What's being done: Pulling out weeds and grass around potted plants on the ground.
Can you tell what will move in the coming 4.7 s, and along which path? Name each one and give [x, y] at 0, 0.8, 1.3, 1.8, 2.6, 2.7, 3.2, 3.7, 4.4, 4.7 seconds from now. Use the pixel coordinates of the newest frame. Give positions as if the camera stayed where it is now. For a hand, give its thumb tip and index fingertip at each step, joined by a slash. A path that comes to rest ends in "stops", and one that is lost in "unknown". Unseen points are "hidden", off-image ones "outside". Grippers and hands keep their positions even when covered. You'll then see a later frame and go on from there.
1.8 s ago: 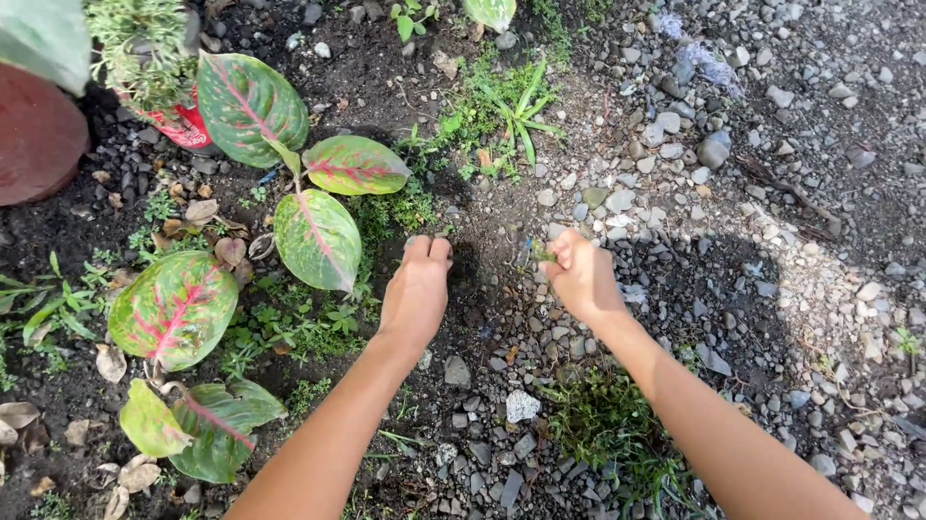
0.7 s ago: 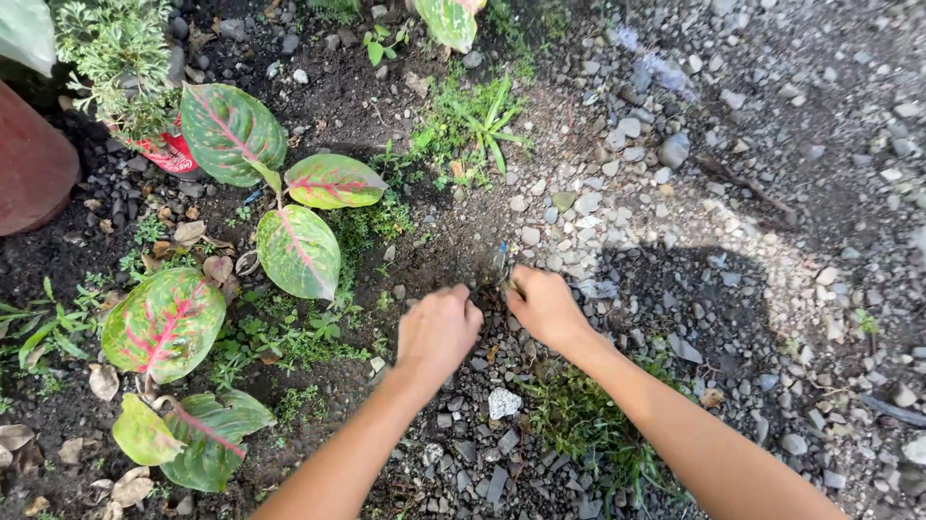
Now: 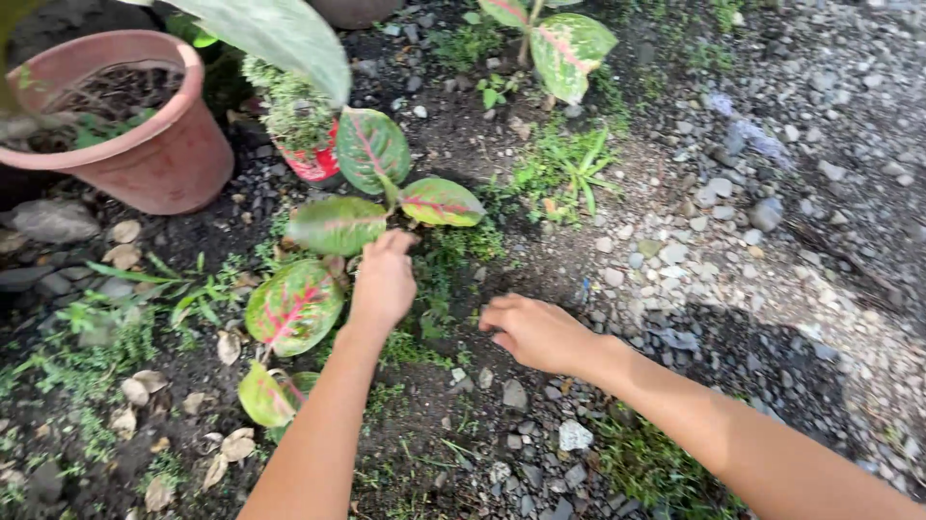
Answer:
left hand: [406, 264]/[416, 242] [381, 280]/[390, 276] [376, 281]/[378, 276] [429, 337]/[409, 285] [382, 331]/[387, 320] [376, 328]/[378, 320] [395, 348]/[388, 338] [371, 325]/[370, 309] [387, 347]/[385, 310] [374, 354]/[380, 329]
right hand: [500, 340]/[486, 329] [420, 283]/[413, 267] [421, 282]/[415, 273] [436, 324]/[446, 298] [435, 345]/[445, 342] [434, 346]/[433, 338] [455, 318]/[440, 308] [491, 282]/[492, 279] [456, 319]/[454, 313] [419, 314]/[421, 311]

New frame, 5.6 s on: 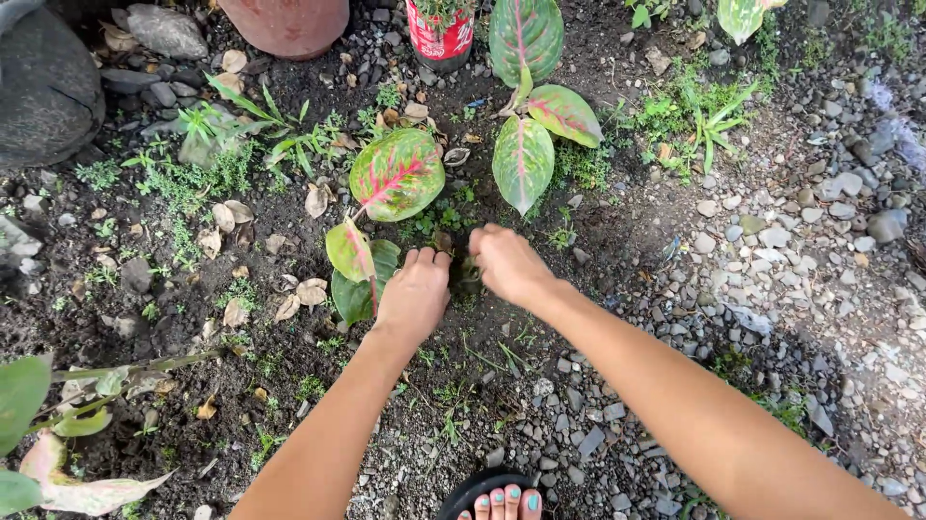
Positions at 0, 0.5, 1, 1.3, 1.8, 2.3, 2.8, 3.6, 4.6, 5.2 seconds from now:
handful of small green weeds: [467, 272] [467, 272] [432, 225] [433, 229] [454, 221] [438, 234] [457, 237] [462, 232] [420, 259] [435, 247]
left hand: [436, 292]/[436, 268] [417, 232]/[421, 204] [405, 229]/[409, 214] [411, 238]/[415, 229] [419, 234]/[429, 203] [398, 247]/[407, 239] [431, 229]/[414, 231] [453, 266]/[426, 233] [418, 293]/[407, 268] [394, 277]/[390, 253]
right hand: [485, 262]/[481, 256] [452, 228]/[439, 197] [457, 219]/[443, 207] [444, 219]/[433, 213] [466, 231]/[453, 203] [460, 239]/[442, 221] [470, 247]/[461, 218] [466, 240]/[464, 227] [433, 263]/[418, 248] [434, 263]/[439, 248]

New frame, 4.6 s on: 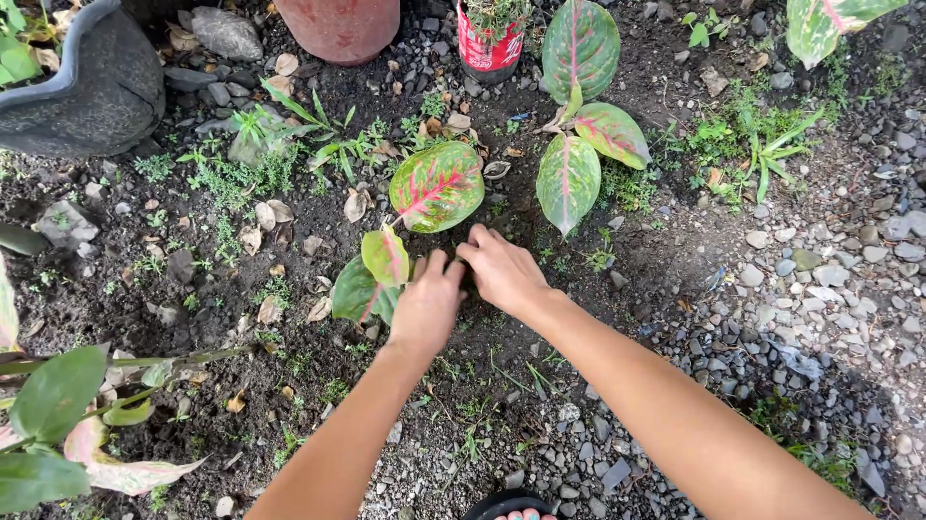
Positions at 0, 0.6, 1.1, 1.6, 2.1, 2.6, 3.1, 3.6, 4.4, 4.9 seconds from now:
handful of small green weeds: [469, 269] [486, 259] [537, 286] [786, 424] outside hidden hidden hidden hidden hidden
small green weed tuft: hidden hidden [480, 281] [784, 409] hidden hidden hidden hidden hidden hidden
clump of weeds and dry leaves: hidden hidden hidden hidden hidden hidden hidden [469, 156] [449, 144] [423, 120]
left hand: [461, 302]/[453, 276] [438, 282]/[436, 259] [488, 290]/[473, 271] [738, 406]/[721, 368] [755, 383]/[744, 374] [624, 252]/[628, 223] [535, 205]/[540, 187] [417, 201]/[417, 181] [417, 126]/[412, 125] [395, 130]/[392, 130]
right hand: [480, 273]/[466, 257] [481, 274]/[487, 259] [537, 303]/[534, 288] [760, 442]/[767, 423] [827, 481]/[843, 470] [762, 324]/[755, 321] [603, 230]/[587, 218] [546, 200]/[503, 167] [493, 158]/[487, 141] [465, 153]/[443, 144]

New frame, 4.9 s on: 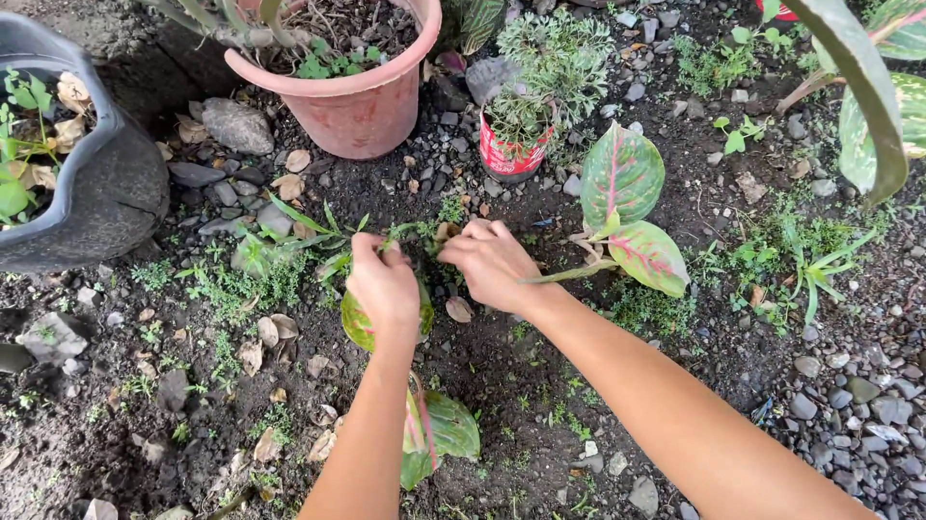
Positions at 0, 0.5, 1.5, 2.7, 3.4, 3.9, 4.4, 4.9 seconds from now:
clump of weeds and dry leaves: [422, 238] [448, 252] [486, 257] [461, 250] [461, 266] [448, 265] [477, 252] [562, 323]
left hand: [393, 250]/[389, 249] [420, 268]/[378, 263] [443, 250]/[452, 206] [423, 237]/[424, 229] [396, 266]/[397, 243] [393, 254]/[400, 242] [460, 273]/[465, 261] [541, 315]/[546, 306]
right hand: [468, 270]/[444, 261] [481, 271]/[470, 269] [547, 253]/[537, 228] [477, 234]/[471, 218] [462, 221]/[460, 220] [475, 295]/[457, 246] [501, 271]/[486, 258] [603, 329]/[597, 326]

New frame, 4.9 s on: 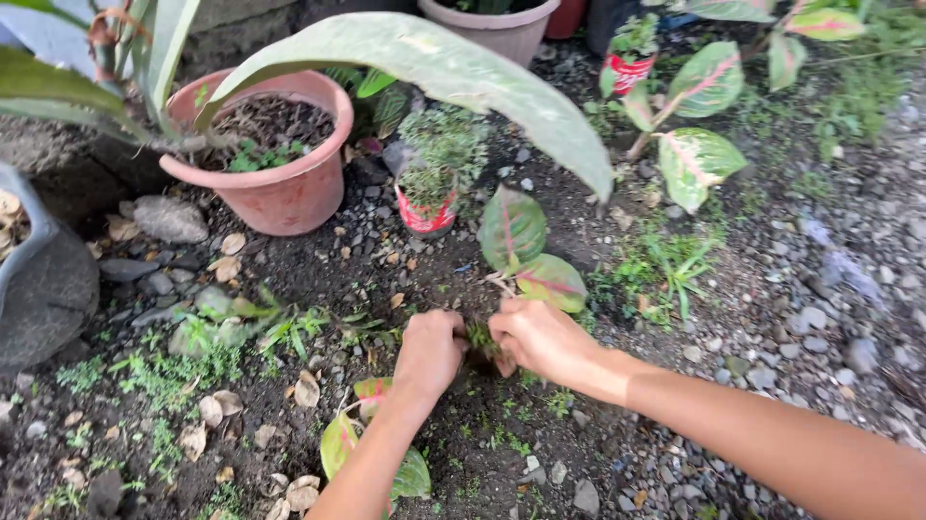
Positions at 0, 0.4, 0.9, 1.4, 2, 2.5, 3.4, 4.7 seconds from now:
long-bladed grassy weed bunch: [282, 321] [282, 321] [282, 321] [282, 321] [282, 321] [282, 321] [333, 303] [323, 325]
clump of weeds and dry leaves: [480, 344] [671, 424] outside hidden hidden hidden hidden hidden
left hand: [460, 340]/[463, 331] [655, 417]/[666, 418] outside [530, 334]/[534, 309] [253, 402]/[254, 392] [263, 386]/[257, 349] [221, 342]/[213, 334] [236, 371]/[219, 352]
right hand: [511, 341]/[506, 340] [694, 438]/[695, 429] outside [553, 383]/[555, 375] [324, 356]/[289, 359] [282, 321]/[256, 311] [331, 300]/[349, 302] [329, 325]/[345, 317]

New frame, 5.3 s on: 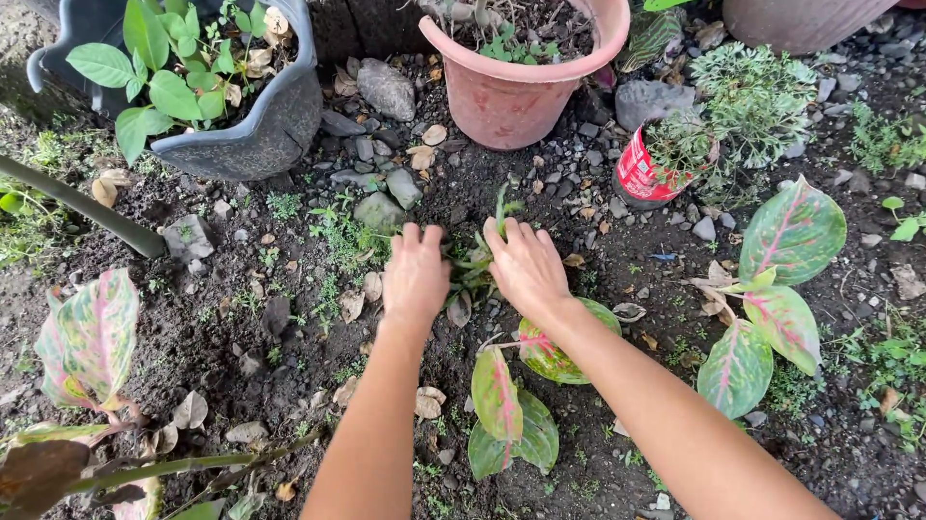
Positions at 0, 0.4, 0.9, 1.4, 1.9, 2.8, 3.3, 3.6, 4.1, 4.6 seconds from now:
long-bladed grassy weed bunch: [485, 246] [519, 212] [446, 240] [511, 197] [489, 242] [646, 248] outside outside hidden hidden
left hand: [433, 259]/[429, 239] [398, 242]/[394, 230] [410, 245]/[412, 234] [426, 285]/[417, 270] [458, 268]/[460, 256] [620, 285]/[631, 275] outside outside outside [519, 346]/[508, 338]
right hand: [492, 271]/[494, 223] [535, 230]/[540, 224] [471, 269]/[455, 245] [514, 228]/[514, 215] [504, 281]/[504, 235] [649, 292]/[651, 270] outside outside outside [611, 347]/[621, 346]

